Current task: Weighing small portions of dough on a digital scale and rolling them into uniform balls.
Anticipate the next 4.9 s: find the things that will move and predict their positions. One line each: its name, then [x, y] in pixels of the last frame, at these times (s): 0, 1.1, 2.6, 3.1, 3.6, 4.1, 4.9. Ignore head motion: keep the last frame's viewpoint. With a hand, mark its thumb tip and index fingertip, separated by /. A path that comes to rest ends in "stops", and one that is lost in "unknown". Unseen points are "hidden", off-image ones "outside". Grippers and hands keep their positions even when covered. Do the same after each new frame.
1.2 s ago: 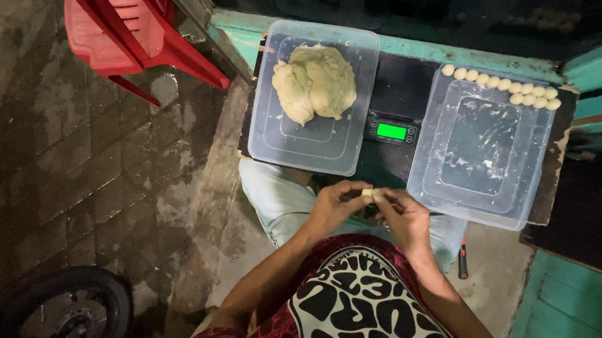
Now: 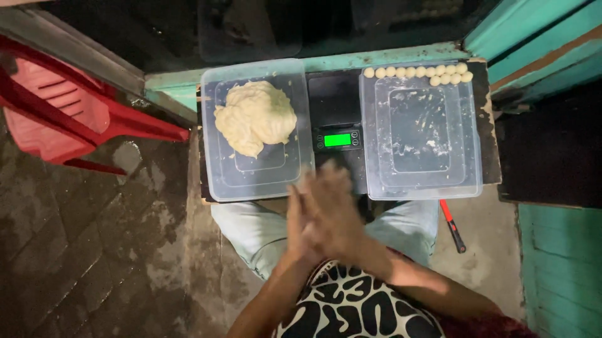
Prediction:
small dough ball: hidden hidden hidden hidden [322, 179] [344, 173] [428, 93]
left hand: [296, 179]/[328, 162] [266, 186]/[294, 158] [306, 192]/[329, 159] [307, 183]/[327, 167] [307, 166]/[326, 164] [311, 166]/[324, 161] [259, 198]/[259, 194]
right hand: [301, 223]/[295, 187] [280, 257]/[264, 218] [307, 232]/[295, 193] [312, 191]/[308, 156] [342, 180]/[349, 156] [343, 177]/[342, 162] [442, 87]/[434, 92]

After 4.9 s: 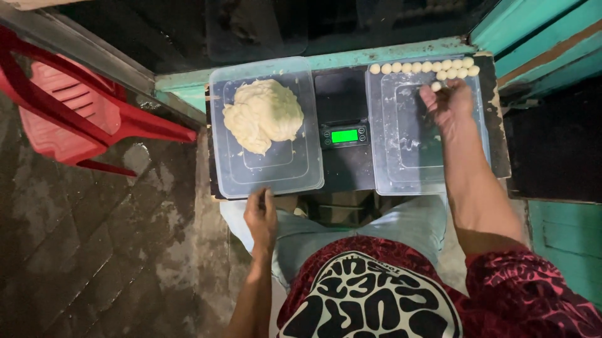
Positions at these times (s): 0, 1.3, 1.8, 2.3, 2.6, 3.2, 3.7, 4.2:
small dough ball: [435, 86] [429, 75] stops
left hand: [269, 192]/[268, 188] [276, 177]/[278, 176] [278, 175]/[278, 176] [288, 159]/[282, 162] [286, 160]/[281, 163] [285, 158]/[280, 160] [288, 160]/[282, 160] [286, 160]/[280, 166]
right hand: [450, 79]/[441, 85] [421, 101]/[411, 96] [415, 97]/[410, 92] [341, 134]/[343, 129] [288, 143]/[283, 139] [240, 113]/[230, 109] [257, 131]/[258, 123] [294, 146]/[293, 140]

